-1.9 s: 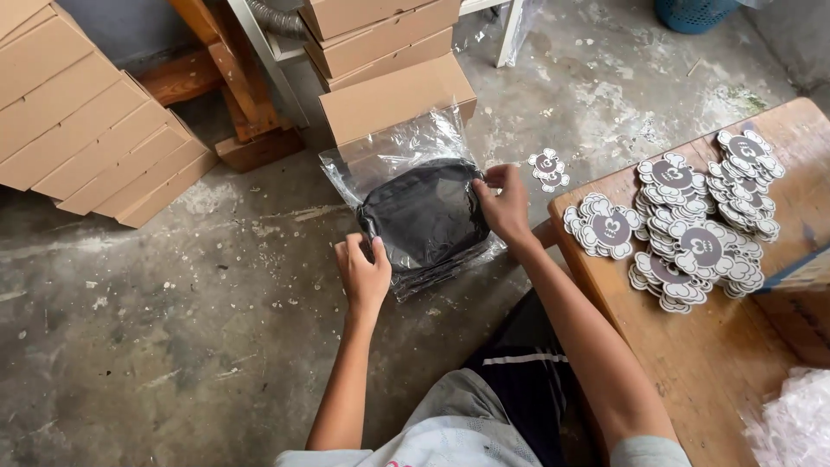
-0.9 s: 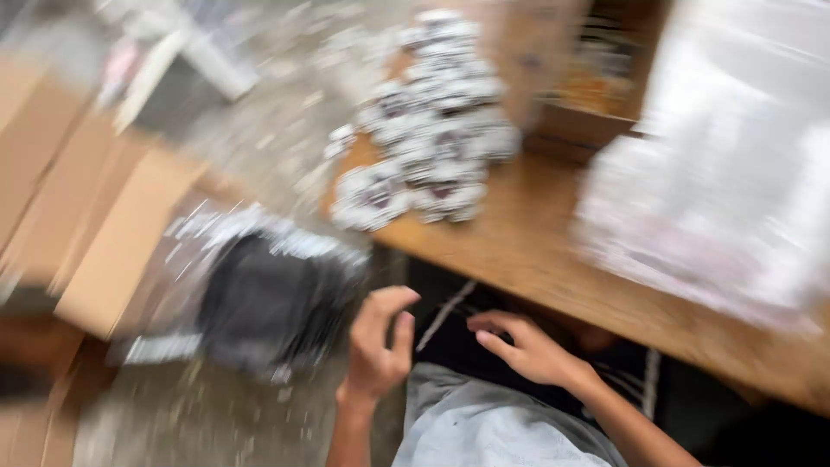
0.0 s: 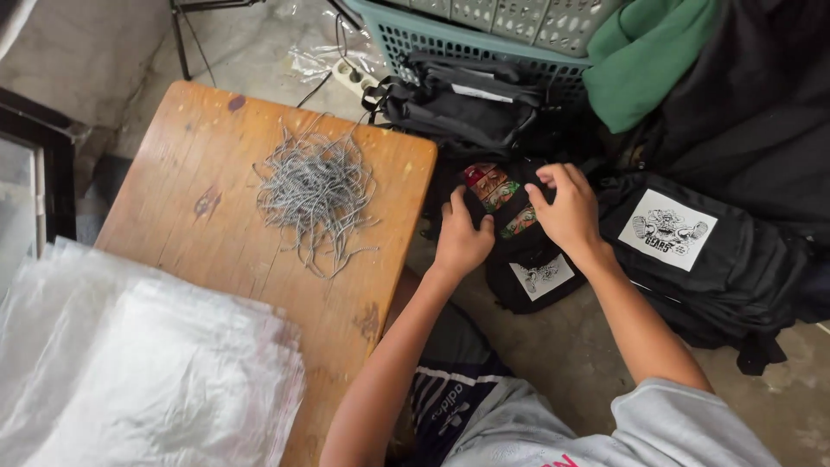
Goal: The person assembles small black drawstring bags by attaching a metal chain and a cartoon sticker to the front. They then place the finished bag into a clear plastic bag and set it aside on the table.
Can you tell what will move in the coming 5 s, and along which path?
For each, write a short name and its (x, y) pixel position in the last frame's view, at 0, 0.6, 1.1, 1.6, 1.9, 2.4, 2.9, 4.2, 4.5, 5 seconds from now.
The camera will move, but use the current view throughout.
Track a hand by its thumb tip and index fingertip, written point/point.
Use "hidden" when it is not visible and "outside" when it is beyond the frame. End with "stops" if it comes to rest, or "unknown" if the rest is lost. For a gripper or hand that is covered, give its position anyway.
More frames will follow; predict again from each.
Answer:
black pouch with white cartoon patch: (668, 231) (540, 94) (148, 363) outside outside (172, 407) (111, 426) (116, 439) (132, 426) (144, 416)
silver chain string: hidden hidden hidden hidden hidden hidden hidden hidden (252, 189) (72, 255)
left hand: (488, 218)/(464, 189) (470, 181)/(435, 141) (98, 410)/(109, 397) outside outside outside/(149, 463) outside outside outside outside
right hand: (531, 187)/(541, 175) (636, 99)/(638, 89) (228, 255)/(220, 239) (32, 345)/(78, 345) (88, 365)/(99, 339) (82, 352)/(100, 331) (86, 406)/(91, 382) (168, 238)/(183, 236) (235, 197)/(242, 190) (35, 204)/(47, 198)

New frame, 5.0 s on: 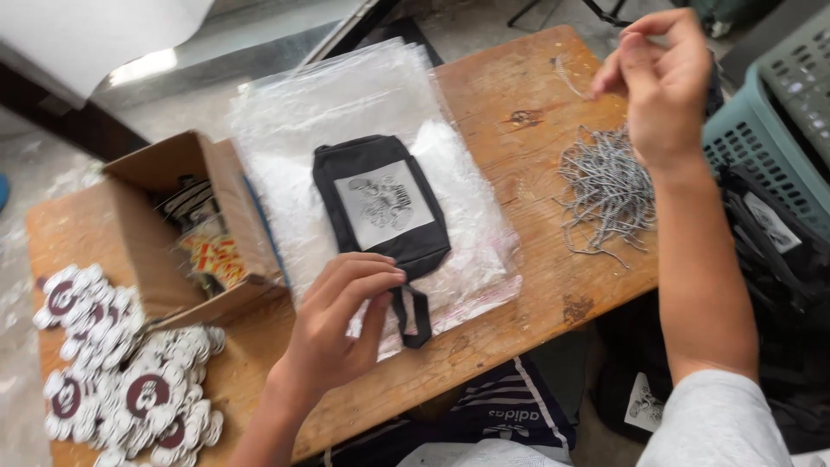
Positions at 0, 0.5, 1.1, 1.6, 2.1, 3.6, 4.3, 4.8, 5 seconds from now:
silver chain string: (571, 78) hidden hidden hidden hidden (397, 219) (390, 233) (391, 235) (389, 240)
maroon skull-and-crossbones tag: hidden outside outside outside outside (356, 240) (360, 243) (367, 247) (368, 250)
left hand: (384, 289)/(400, 282) outside outside outside outside (367, 255)/(374, 245) (372, 258)/(378, 240) (371, 260)/(381, 240) (371, 258)/(385, 236)
right hand: (626, 32)/(635, 35) (293, 351)/(275, 370) outside outside (83, 441)/(125, 412) (401, 218)/(399, 219) (394, 235)/(395, 237) (393, 246)/(389, 226) (399, 246)/(381, 239)

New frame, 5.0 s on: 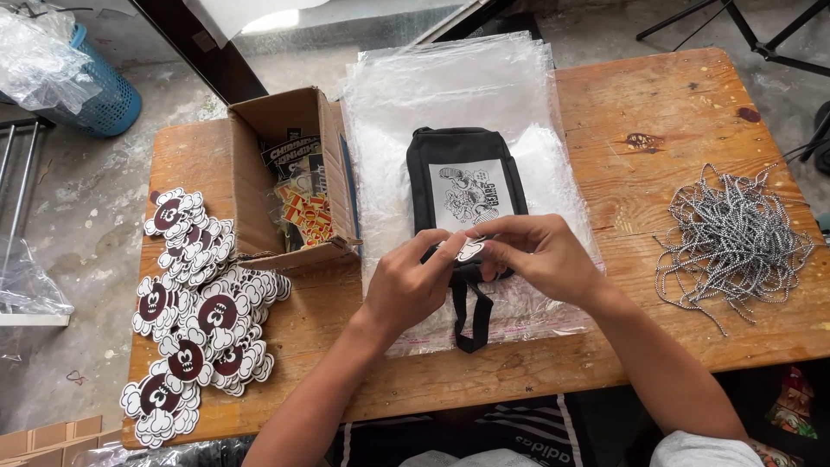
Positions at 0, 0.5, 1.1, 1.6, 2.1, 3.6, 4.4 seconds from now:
silver chain string: (475, 240) (514, 230) hidden hidden hidden (470, 270) (473, 282)
maroon skull-and-crossbones tag: (468, 248) (487, 252) (502, 242) (486, 247) (484, 245) (491, 258) (489, 266)
left hand: (450, 253)/(471, 235) (478, 270)/(486, 240) (460, 268)/(463, 272) (463, 265)/(447, 285) (467, 272)/(474, 286) (459, 280)/(454, 288) (454, 290)/(446, 290)
right hand: (483, 249)/(467, 236) (521, 206)/(510, 204) (510, 239)/(512, 250) (481, 264)/(502, 279) (473, 259)/(492, 274) (477, 266)/(483, 240) (500, 267)/(484, 256)

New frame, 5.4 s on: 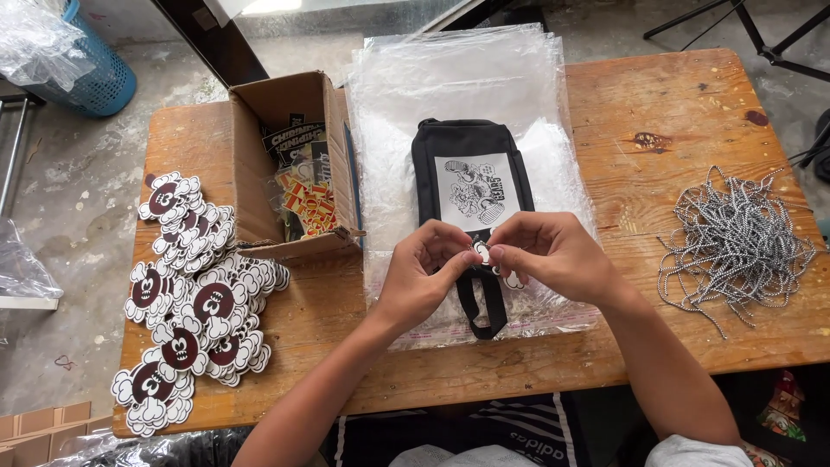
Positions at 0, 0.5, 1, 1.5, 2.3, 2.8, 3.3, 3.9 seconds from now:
silver chain string: (477, 246) (472, 246) (467, 248) (472, 256) (475, 267) (478, 257) (473, 264) hidden
left hand: (474, 253)/(473, 237) (473, 251)/(475, 244) (471, 251)/(472, 244) (470, 252)/(469, 241) (465, 265)/(468, 267) (475, 258)/(479, 252) (467, 259)/(472, 261) (469, 261)/(470, 263)
right hand: (498, 256)/(487, 249) (478, 248)/(472, 239) (470, 253)/(465, 247) (481, 254)/(477, 258) (482, 261)/(486, 265) (483, 258)/(477, 261) stops

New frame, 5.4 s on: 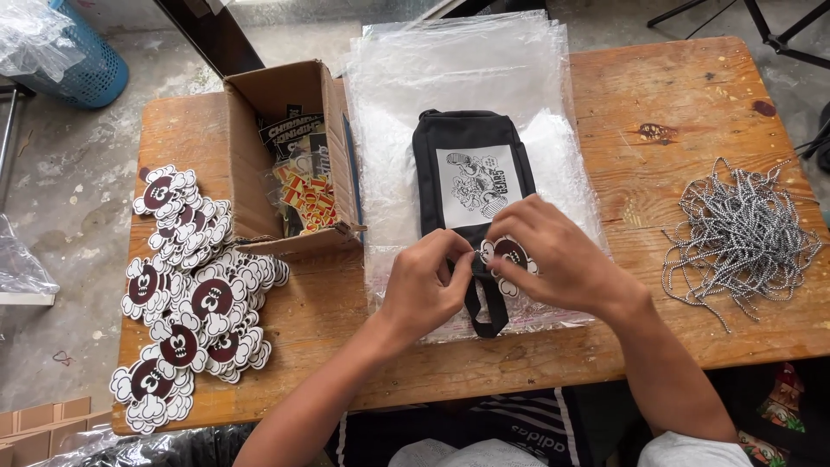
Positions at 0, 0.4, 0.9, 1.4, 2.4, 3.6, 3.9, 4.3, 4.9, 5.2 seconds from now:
black pouch with white cartoon patch: (476, 184) (476, 184) (476, 184) (472, 191) (564, 257) (597, 390) (557, 338) (522, 218) (519, 196) (516, 187)
silver chain string: (479, 261) (482, 266) (472, 269) (471, 250) (566, 342) (606, 415) (555, 352) hidden hidden hidden
maroon skull-and-crossbones tag: (510, 258) (517, 251) (491, 244) (479, 214) (565, 285) (598, 392) (558, 338) (527, 227) (521, 188) (517, 187)
clear plastic bag: (472, 171) (472, 171) (472, 171) (472, 171) (472, 171) (480, 198) (491, 214) (498, 231) (485, 212) (484, 214)
left hand: (469, 256)/(473, 254) (464, 269)/(464, 267) (476, 285)/(462, 267) (443, 248)/(417, 203) (563, 291)/(537, 279) (491, 308)/(480, 310) (516, 326)/(516, 330) (517, 345)/(527, 350) (414, 356)/(421, 325) (408, 349)/(396, 327)
right hand: (489, 259)/(489, 240) (516, 302)/(500, 232) (497, 283)/(468, 224) (490, 247)/(499, 175) (590, 328)/(603, 274) (637, 417)/(629, 385) (586, 359)/(588, 323) (550, 248)/(552, 228) (567, 244)/(533, 232) (553, 253)/(540, 235)

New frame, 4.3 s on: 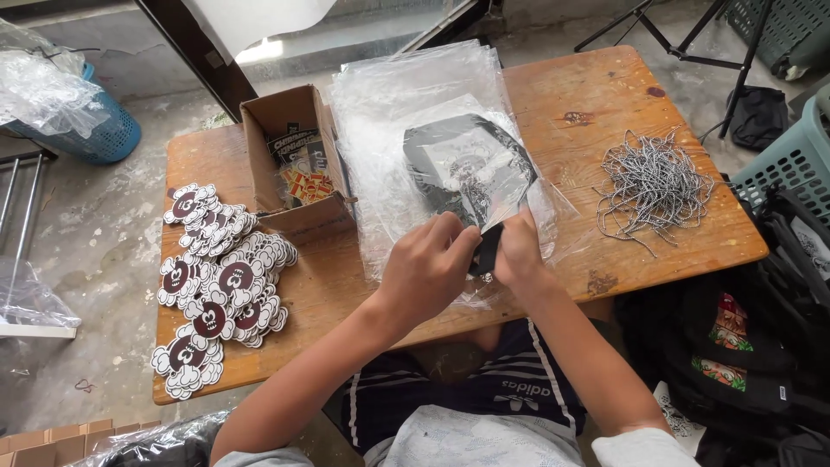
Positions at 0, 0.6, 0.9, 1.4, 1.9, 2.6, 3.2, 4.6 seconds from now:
maroon skull-and-crossbones tag: (475, 182) (471, 161) (471, 167) (466, 173) (466, 180) hidden hidden (471, 160)
left hand: (464, 237)/(472, 240) (400, 287)/(401, 257) (394, 279)/(383, 264) (411, 297)/(387, 278) (462, 242)/(438, 184) (323, 220)/(301, 192) (317, 218)/(299, 198) (460, 229)/(465, 222)
right hand: (499, 203)/(498, 188) (519, 208)/(491, 202) (512, 222)/(500, 210) (528, 298)/(526, 291) (470, 218)/(478, 168) (306, 160)/(304, 150) (260, 132)/(258, 129) (466, 229)/(474, 191)

